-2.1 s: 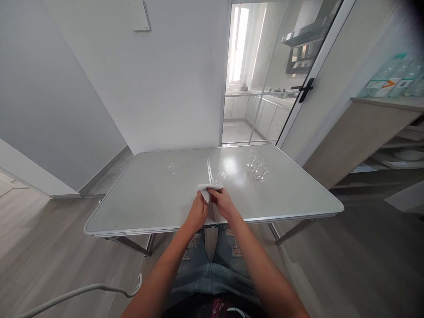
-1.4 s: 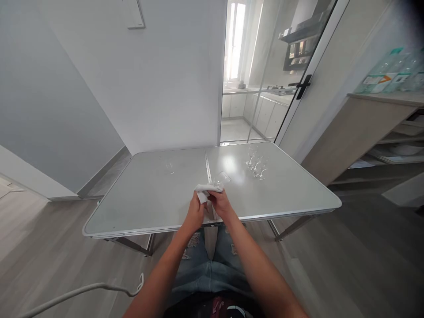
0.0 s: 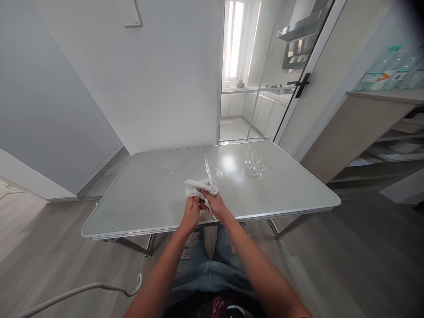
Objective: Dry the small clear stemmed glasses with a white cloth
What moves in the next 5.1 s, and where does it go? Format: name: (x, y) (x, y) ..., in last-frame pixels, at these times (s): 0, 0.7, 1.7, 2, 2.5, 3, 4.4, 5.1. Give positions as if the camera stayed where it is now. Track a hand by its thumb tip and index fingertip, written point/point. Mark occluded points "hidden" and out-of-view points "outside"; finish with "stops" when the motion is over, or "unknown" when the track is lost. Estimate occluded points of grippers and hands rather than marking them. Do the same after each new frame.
white cloth: (199, 187) (202, 184) (203, 185) (211, 184) (204, 194) (211, 187) (209, 191) (214, 207)
small clear stemmed glass: (213, 179) (215, 180) (211, 178) (216, 174) (194, 186) (188, 185) (183, 188) (198, 188)
left hand: (199, 194)/(203, 195) (206, 198)/(203, 188) (201, 192)/(207, 197) (193, 188)/(195, 185) (195, 187)/(199, 180) (189, 184)/(187, 178) (199, 186)/(194, 188) (206, 196)/(203, 193)
right hand: (201, 190)/(199, 188) (207, 183)/(207, 182) (205, 187)/(204, 190) (212, 182)/(210, 183) (204, 189)/(202, 188) (209, 191)/(210, 183) (210, 190)/(202, 188) (215, 199)/(214, 188)

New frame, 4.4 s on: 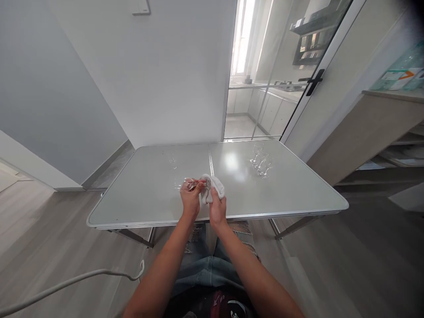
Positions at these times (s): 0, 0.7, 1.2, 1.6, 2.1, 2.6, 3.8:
white cloth: (213, 188) (218, 204) (223, 203) (221, 199) (244, 161) (248, 164) (222, 194)
small clear stemmed glass: (187, 185) (202, 185) (219, 189) (219, 182) (248, 156) (251, 160) (248, 163)
left hand: (203, 183)/(198, 185) (210, 194)/(206, 190) (213, 197)/(218, 190) (214, 193)/(217, 186) (201, 189)/(199, 187) (196, 191)/(197, 191) (179, 168)/(176, 165)
right hand: (214, 187)/(206, 185) (219, 196)/(218, 186) (215, 195)/(216, 190) (215, 190)/(214, 188) (243, 161)/(242, 162) (249, 160)/(250, 161) (227, 184)/(226, 179)

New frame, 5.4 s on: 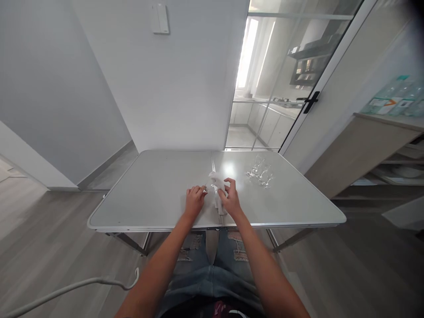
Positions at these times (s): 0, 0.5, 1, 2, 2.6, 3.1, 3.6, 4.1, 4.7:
small clear stemmed glass: (206, 188) (213, 191) (214, 194) stops
left hand: (205, 192)/(207, 188) (209, 196)/(209, 190) (210, 196)/(208, 200) (213, 200)/(212, 199) (206, 193)/(209, 193) (208, 198)/(213, 197) (208, 198)/(212, 196) (209, 205)/(211, 206) (211, 199)/(213, 201)

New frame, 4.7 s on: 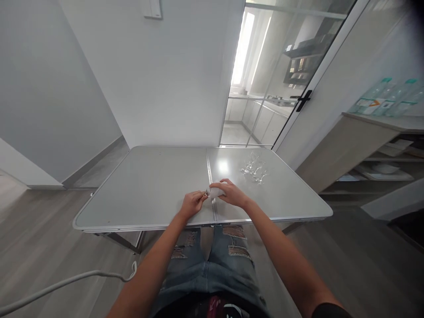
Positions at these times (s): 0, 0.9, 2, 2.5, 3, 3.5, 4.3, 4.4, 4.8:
white cloth: (216, 192) (209, 182) (228, 176) (206, 186) (212, 188) (207, 184) (209, 185) (209, 185) (210, 179)
small clear stemmed glass: (212, 192) (206, 186) (206, 183) (204, 182) (209, 182) (206, 182) (206, 184) stops
left hand: (205, 196)/(207, 198) (200, 194)/(199, 200) (201, 191)/(203, 192) (199, 189)/(201, 192) (205, 192)/(200, 203) (198, 190)/(201, 192) (203, 191)/(199, 200) (201, 191)/(201, 195) (202, 193)/(204, 193)
right hand: (218, 195)/(210, 187) (210, 187)/(209, 175) (233, 177)/(232, 169) (208, 192)/(205, 182) (212, 190)/(213, 176) (214, 178)/(211, 176) (218, 175)/(211, 175) (219, 176)/(212, 176) (206, 177)/(208, 176)

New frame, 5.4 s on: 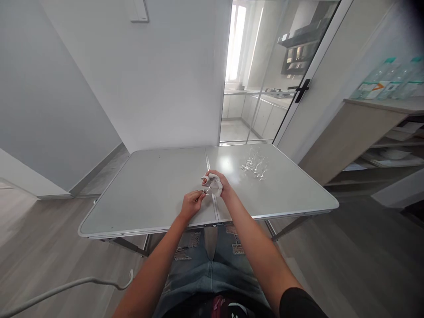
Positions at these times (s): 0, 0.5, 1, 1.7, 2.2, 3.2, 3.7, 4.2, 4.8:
white cloth: (213, 184) (210, 184) (208, 180) (204, 182) stops
small clear stemmed glass: (209, 186) (206, 183) (205, 182) (211, 175) (212, 176) (211, 175) (212, 176) stops
left hand: (205, 194)/(205, 199) (200, 191)/(202, 195) (201, 189)/(199, 185) (205, 190)/(201, 187) (202, 191)/(203, 193) (203, 190)/(200, 188) (201, 190)/(200, 190) (202, 192)/(202, 186) (198, 188)/(202, 195)
right hand: (210, 171)/(207, 175) (220, 175)/(215, 177) (216, 175)/(214, 176) (205, 184)/(206, 180) (204, 187)/(204, 180) (210, 181)/(209, 177) (207, 184)/(210, 175) stops

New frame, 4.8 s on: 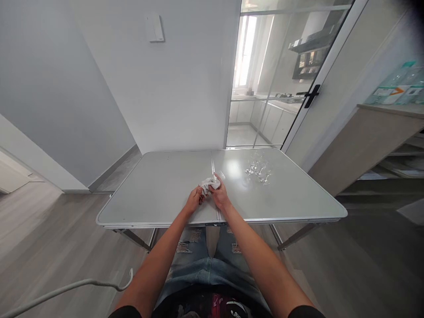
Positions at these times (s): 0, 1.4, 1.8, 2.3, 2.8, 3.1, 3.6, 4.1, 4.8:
small clear stemmed glass: (217, 179) (217, 178) (218, 178) (217, 177) (215, 181) (214, 182) (215, 176) (213, 177) (208, 176)
left hand: (201, 187)/(206, 194) (208, 192)/(204, 187) (205, 192)/(204, 187) (207, 192)/(205, 189) (207, 191)/(205, 191) (210, 195)/(207, 191) (203, 188)/(208, 194) (200, 187)/(203, 189) (203, 188)/(202, 184)
right hand: (209, 187)/(214, 174) (220, 179)/(216, 176) (210, 184)/(213, 176) (213, 183)/(213, 179) (224, 179)/(221, 177) (224, 173)/(221, 174) (213, 178)/(212, 175) (206, 183)/(209, 176) (205, 186)/(206, 180)

